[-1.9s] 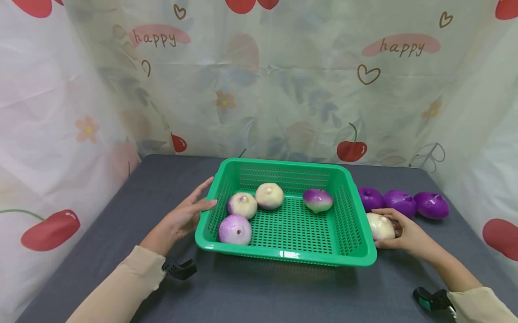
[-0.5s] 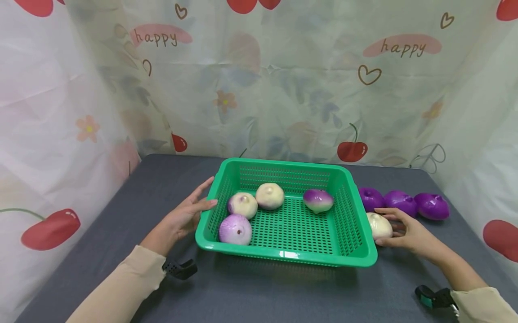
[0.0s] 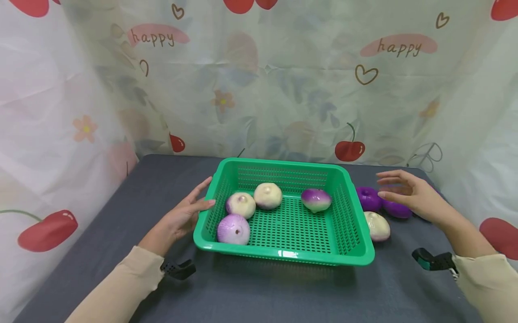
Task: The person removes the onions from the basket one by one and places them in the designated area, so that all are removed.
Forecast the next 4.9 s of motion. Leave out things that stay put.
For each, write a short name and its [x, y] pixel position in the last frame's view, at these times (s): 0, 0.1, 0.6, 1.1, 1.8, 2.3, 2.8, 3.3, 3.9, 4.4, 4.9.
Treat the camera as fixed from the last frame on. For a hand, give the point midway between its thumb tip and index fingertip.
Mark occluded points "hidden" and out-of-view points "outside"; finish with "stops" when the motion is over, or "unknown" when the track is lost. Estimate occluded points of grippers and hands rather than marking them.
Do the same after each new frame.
cream and purple onion: [316, 200] [316, 200] [316, 200] [316, 200] [309, 203] [302, 207] [307, 176] [342, 157] [385, 174] [409, 204] [412, 223]
right hand: [372, 184] [365, 173] [305, 156] [295, 177] [298, 195] [297, 204] [302, 175] [340, 157] [381, 172] [408, 202] [407, 218]

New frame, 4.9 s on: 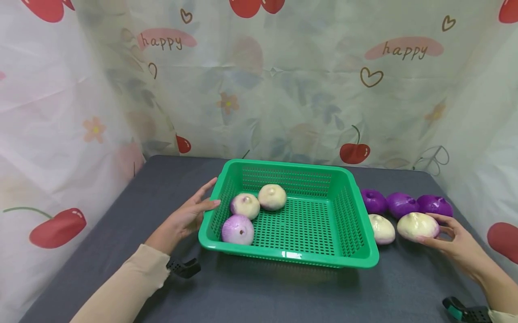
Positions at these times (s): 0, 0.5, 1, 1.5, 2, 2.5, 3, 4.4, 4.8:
right hand: [413, 222] [411, 230] [415, 232] [415, 232] [414, 232] [410, 232] [409, 231] [403, 161] [333, 140]

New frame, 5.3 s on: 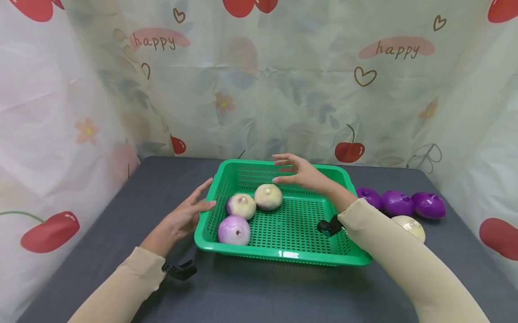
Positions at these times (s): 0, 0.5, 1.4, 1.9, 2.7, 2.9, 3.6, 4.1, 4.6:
cream and purple onion: [268, 197] [268, 197] [269, 200] [272, 199] [293, 159] [309, 151] [390, 162] [435, 189] [451, 218]
right hand: [273, 168] [265, 182] [267, 198] [269, 198] [290, 157] [304, 151] [384, 162] [426, 184] [445, 208]

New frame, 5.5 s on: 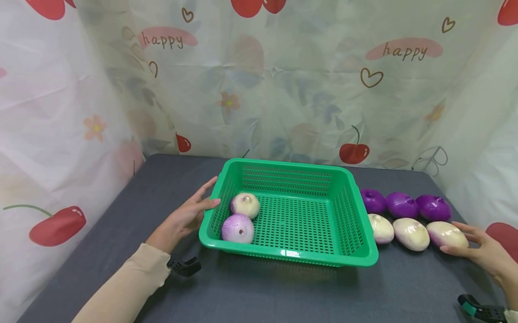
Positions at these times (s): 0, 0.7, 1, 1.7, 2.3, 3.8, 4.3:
cream and purple onion: [244, 205] [244, 205] [244, 205] [244, 205] [244, 205] [244, 206] [252, 196]
right hand: [441, 226] [442, 228] [442, 227] [427, 185] [327, 149] [246, 205] [252, 195]

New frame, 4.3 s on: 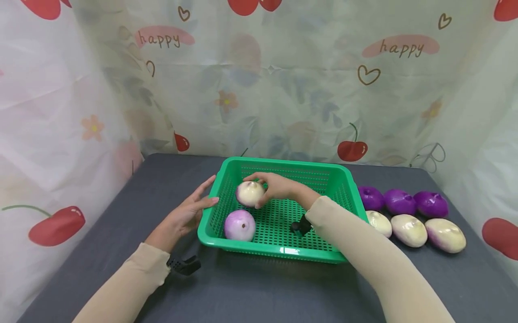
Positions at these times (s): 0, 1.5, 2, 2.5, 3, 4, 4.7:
cream and purple onion: [250, 194] [403, 203] [392, 252] [386, 258] [386, 258] [384, 261] [381, 266]
right hand: [251, 193] [397, 200] [388, 247] [380, 253] [379, 253] [380, 254] [386, 243]

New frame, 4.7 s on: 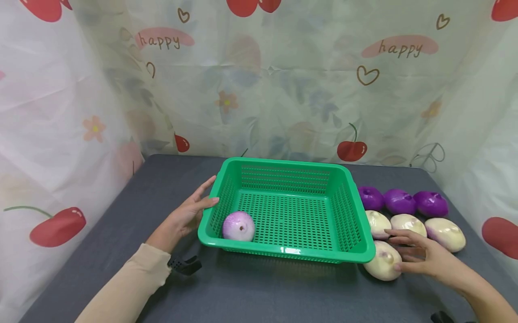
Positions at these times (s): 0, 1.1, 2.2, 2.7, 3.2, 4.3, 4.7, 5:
lilac and purple onion: [238, 227] [238, 227] [238, 230] [244, 211] [281, 184] [368, 198] [399, 212] [421, 228]
right hand: [386, 243] [252, 185] [238, 226] [244, 208] [277, 182] [362, 191] [389, 209] [410, 224]

